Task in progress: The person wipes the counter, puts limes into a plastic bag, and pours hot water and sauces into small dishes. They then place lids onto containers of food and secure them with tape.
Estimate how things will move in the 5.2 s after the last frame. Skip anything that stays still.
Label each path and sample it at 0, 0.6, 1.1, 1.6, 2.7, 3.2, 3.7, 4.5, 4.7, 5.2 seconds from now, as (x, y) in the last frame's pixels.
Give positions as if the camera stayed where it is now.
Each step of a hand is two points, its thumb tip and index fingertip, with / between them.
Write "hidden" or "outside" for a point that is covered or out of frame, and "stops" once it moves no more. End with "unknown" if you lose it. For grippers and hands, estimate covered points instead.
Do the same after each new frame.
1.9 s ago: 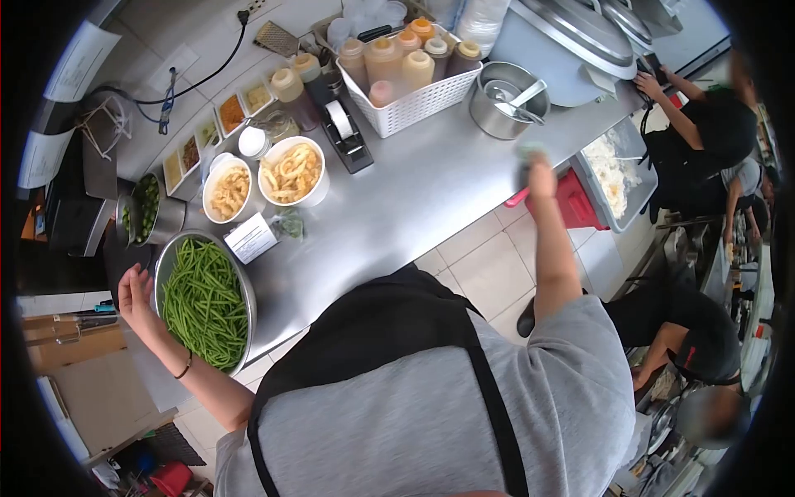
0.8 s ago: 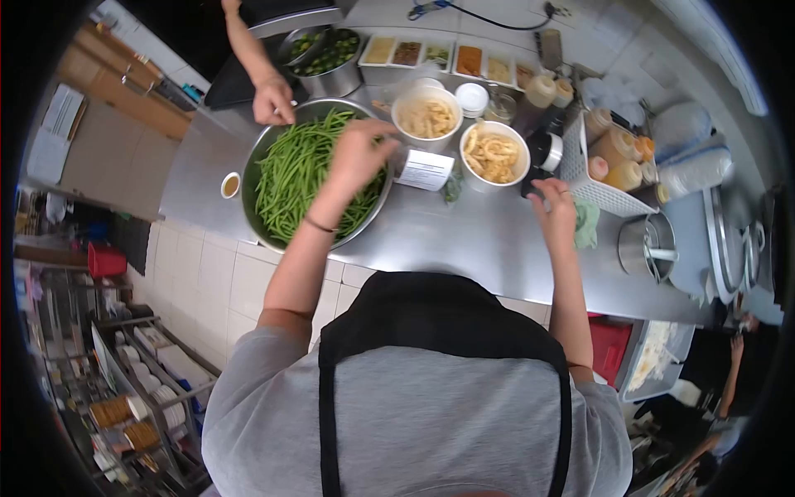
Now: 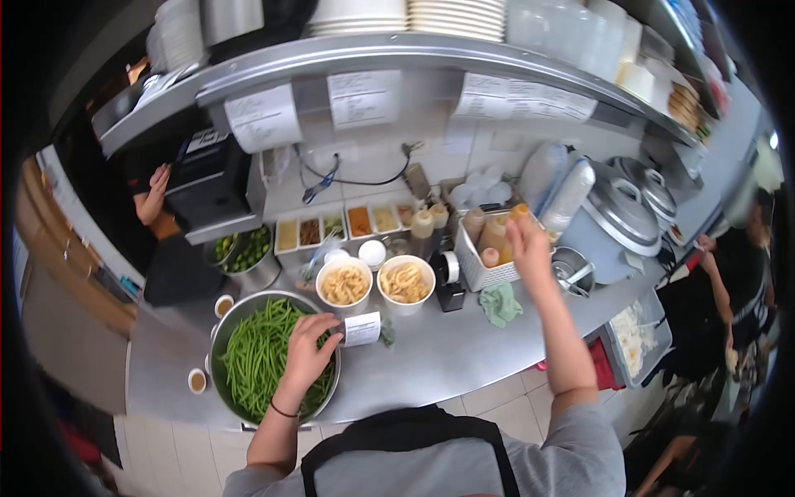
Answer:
white paper tub of fried food: (405, 283) (405, 283) (405, 283) (405, 283) (412, 282) (430, 315) (434, 318) (446, 334) (467, 336) (467, 336)
clear round plastic lid: hidden hidden hidden (556, 14) (492, 299) (455, 315) (441, 314) (446, 332) (467, 335) (467, 335)
left hand: (340, 334)/(337, 321) (418, 266)/(414, 248) (426, 275)/(420, 257) (370, 303)/(363, 295) (386, 269)/(390, 261) (403, 297)/(400, 297) (408, 299)/(403, 300) (421, 308)/(414, 315) (410, 296)/(400, 291) (363, 288)/(359, 289)
right hand: (510, 222)/(515, 232) (590, 2)/outside outside outside (503, 277)/(499, 272) (469, 294)/(466, 292) (450, 301)/(452, 290) (444, 305)/(446, 307) (461, 255)/(462, 242) outside

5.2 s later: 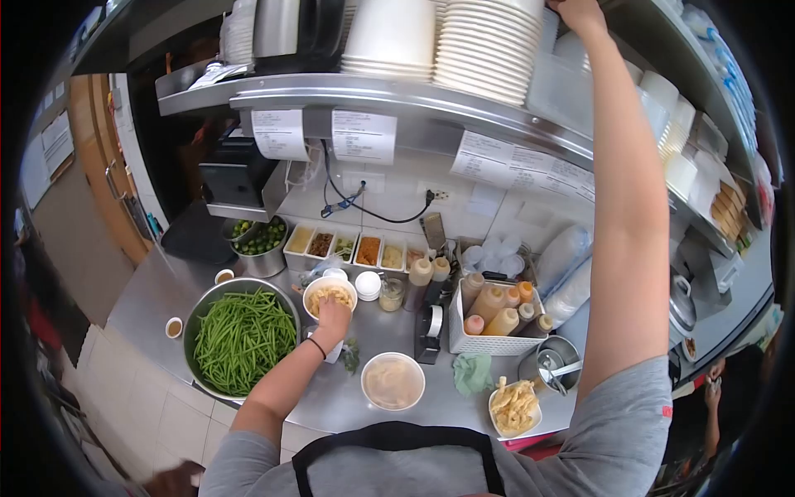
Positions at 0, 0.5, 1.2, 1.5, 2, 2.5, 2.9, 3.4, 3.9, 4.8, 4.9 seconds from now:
white paper tub of fried food: (329, 298) (340, 287) (331, 406) (330, 366) (318, 383) (327, 394) (336, 399) (338, 400) (346, 388) stops
clear round plastic lid: hidden hidden (631, 173) (513, 344) (356, 410) (325, 396) (332, 399) (336, 399) (347, 387) stops
left hand: (343, 311)/(340, 311) (330, 297)/(330, 296) (311, 413)/(310, 410) (318, 385)/(319, 388) (307, 409)/(312, 401) (299, 384)/(298, 380) (312, 377)/(312, 376) (323, 367)/(323, 374) (360, 360)/(355, 352) (427, 343)/(433, 347) (429, 342)/(432, 347)
right hand: outside outside (672, 190)/(679, 165) (533, 308)/(532, 290) (368, 373)/(367, 366) (344, 367)/(345, 363) (352, 368)/(352, 365) (345, 364)/(351, 373) (400, 374)/(405, 364) (433, 380)/(431, 378) (429, 416)/(427, 413)

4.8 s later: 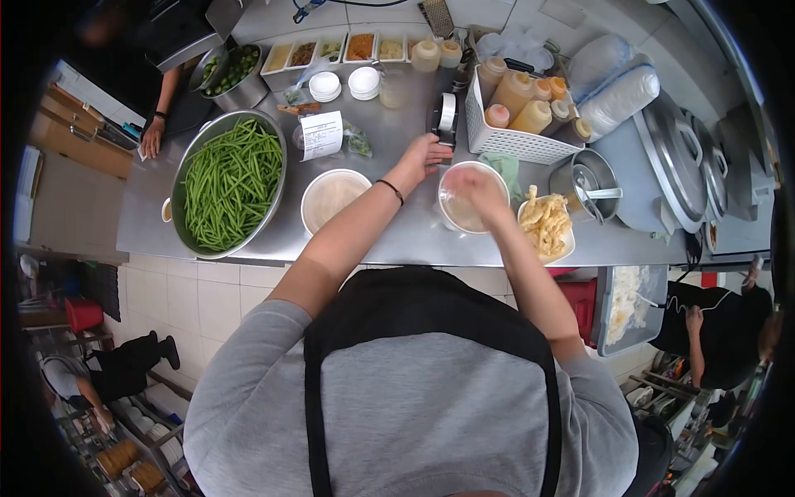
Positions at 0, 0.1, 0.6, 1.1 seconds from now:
strip of clear tape: hidden (441, 239) (460, 239) (480, 254)
left hand: (441, 138)/(449, 144) (443, 137)/(447, 144) (430, 139)/(426, 138) (463, 122)/(461, 123)
right hand: (450, 182)/(448, 180) (447, 230)/(445, 226) (461, 232)/(458, 233) (476, 243)/(483, 251)

